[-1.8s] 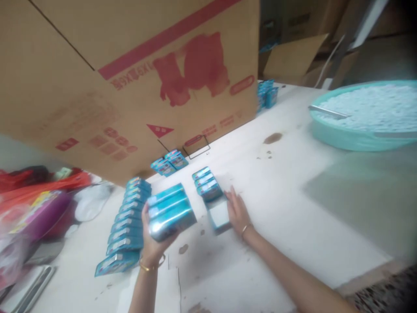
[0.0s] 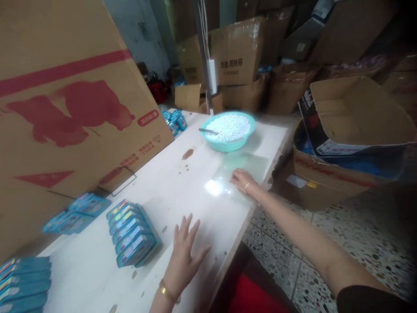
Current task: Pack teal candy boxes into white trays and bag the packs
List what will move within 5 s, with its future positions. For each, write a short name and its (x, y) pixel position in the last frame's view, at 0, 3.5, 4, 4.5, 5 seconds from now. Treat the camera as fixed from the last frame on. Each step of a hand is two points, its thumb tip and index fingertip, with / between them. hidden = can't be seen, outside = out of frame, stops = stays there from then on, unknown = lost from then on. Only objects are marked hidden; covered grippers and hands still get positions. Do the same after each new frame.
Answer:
bunch of three teal candy boxes: (135, 244) (118, 292) outside outside outside
tray of teal candy boxes: (134, 234) (123, 266) (173, 308) (178, 284) outside
clear plastic bag: (227, 183) (183, 211) (180, 208) (180, 208) (187, 199)
left hand: (203, 244)/(200, 222) (112, 261)/(125, 253) (158, 293)/(168, 270) unknown
right hand: (231, 179)/(234, 179) (176, 230)/(172, 231) (174, 235)/(174, 233) (175, 220)/(174, 217) (199, 217)/(196, 215)

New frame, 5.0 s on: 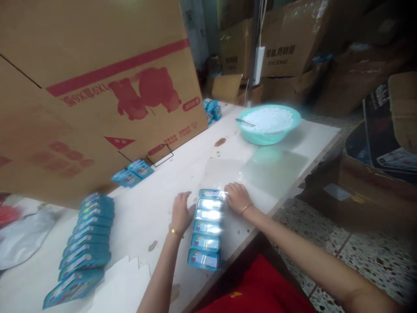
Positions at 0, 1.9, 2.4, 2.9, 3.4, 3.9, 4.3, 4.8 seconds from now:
clear plastic bag: (220, 177) hidden (200, 194) (198, 193) (188, 195) (194, 210) (194, 219) (195, 234)

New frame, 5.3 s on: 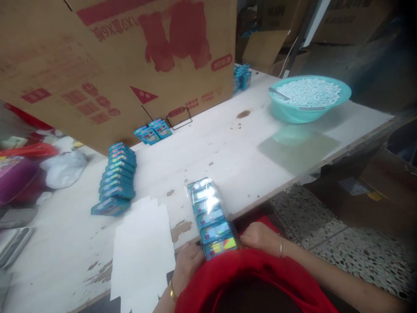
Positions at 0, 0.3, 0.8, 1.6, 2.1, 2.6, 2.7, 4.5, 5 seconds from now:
bunch of three teal candy boxes: (216, 235) (211, 214) (176, 209) (173, 209) (176, 210) (175, 211) (177, 210) hidden outside
tray of teal candy boxes: (211, 218) (207, 201) (186, 196) (192, 203) (194, 204) (193, 204) (195, 203) outside outside
clear plastic bag: (210, 215) (207, 201) (183, 201) (189, 204) (192, 205) (192, 205) (193, 204) outside outside
left hand: (205, 251)/(203, 261) (197, 235)/(197, 245) (156, 215)/(157, 219) (144, 219)/(152, 225) (167, 219)/(172, 216) stops
right hand: (238, 240)/(244, 244) (236, 226)/(238, 228) (200, 174)/(206, 169) (222, 186)/(227, 195) (217, 189)/(213, 189) (218, 189)/(213, 189) (218, 189)/(213, 190) outside outside

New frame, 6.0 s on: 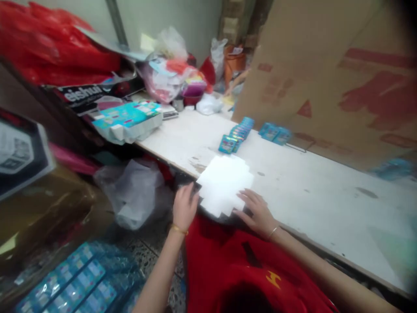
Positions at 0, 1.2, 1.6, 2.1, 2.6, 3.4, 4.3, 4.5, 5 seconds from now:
stack of white tray blanks: (225, 184) (257, 193) (254, 185) (253, 184) (253, 184) (256, 188) (254, 176) (261, 153) (251, 178)
white and teal cardboard tray blank: hidden hidden hidden hidden hidden hidden (281, 205) (270, 190) (339, 221)
left hand: (195, 195)/(193, 186) (262, 221)/(271, 216) (270, 201)/(264, 194) (271, 205)/(268, 191) (270, 211)/(270, 203) (273, 211)/(271, 194) (275, 172)/(268, 178) (305, 144)/(292, 152) (332, 242)/(330, 238)
right hand: (236, 212)/(235, 197) (285, 226)/(274, 213) (275, 203)/(275, 198) (270, 211)/(271, 192) (273, 211)/(271, 206) (282, 222)/(285, 199) (288, 229)/(281, 220) (265, 216)/(257, 210) (361, 278)/(363, 264)

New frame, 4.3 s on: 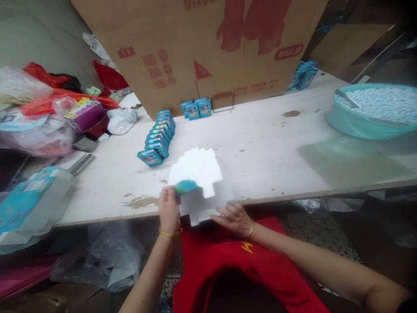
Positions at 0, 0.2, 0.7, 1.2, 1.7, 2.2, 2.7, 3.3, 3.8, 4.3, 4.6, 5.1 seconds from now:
stack of white tray blanks: (194, 173) (179, 155) (185, 183) stops
white and teal cardboard tray blank: (210, 201) (200, 190) (262, 179) (265, 179) (268, 172) (260, 166) (264, 165) (261, 163) (257, 162) (256, 162) (256, 162) (241, 137)
left hand: (173, 188)/(177, 193) (143, 172)/(148, 180) (255, 211)/(257, 205) (236, 204)/(246, 198) (251, 192)/(251, 193) (256, 191)/(253, 193) (264, 200)/(259, 194) (248, 187)/(233, 165) (254, 185)/(245, 172) (254, 185)/(247, 173) (253, 186)/(245, 173) (252, 181)/(250, 174)
right hand: (223, 220)/(212, 219) (202, 222)/(194, 220) (293, 217)/(290, 204) (290, 212)/(281, 207) (288, 200)/(281, 199) (278, 195)/(268, 191) (280, 201)/(274, 187) (269, 197)/(260, 185) (261, 190)/(258, 182) (257, 190)/(256, 188) (256, 191)/(256, 189) (263, 188)/(266, 177)

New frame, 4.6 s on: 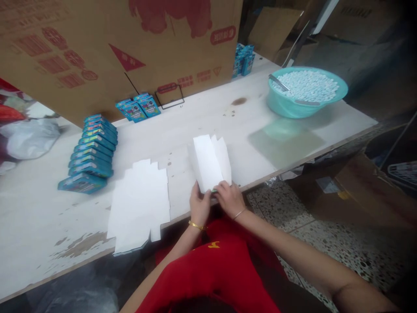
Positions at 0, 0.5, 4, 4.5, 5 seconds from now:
white and teal cardboard tray blank: (210, 163) (184, 144) (217, 155) (199, 173) (198, 178)
right hand: (216, 193)/(215, 191) (215, 196)/(215, 184) (224, 160)/(225, 150) (220, 184)/(218, 186) (218, 187)/(220, 186)

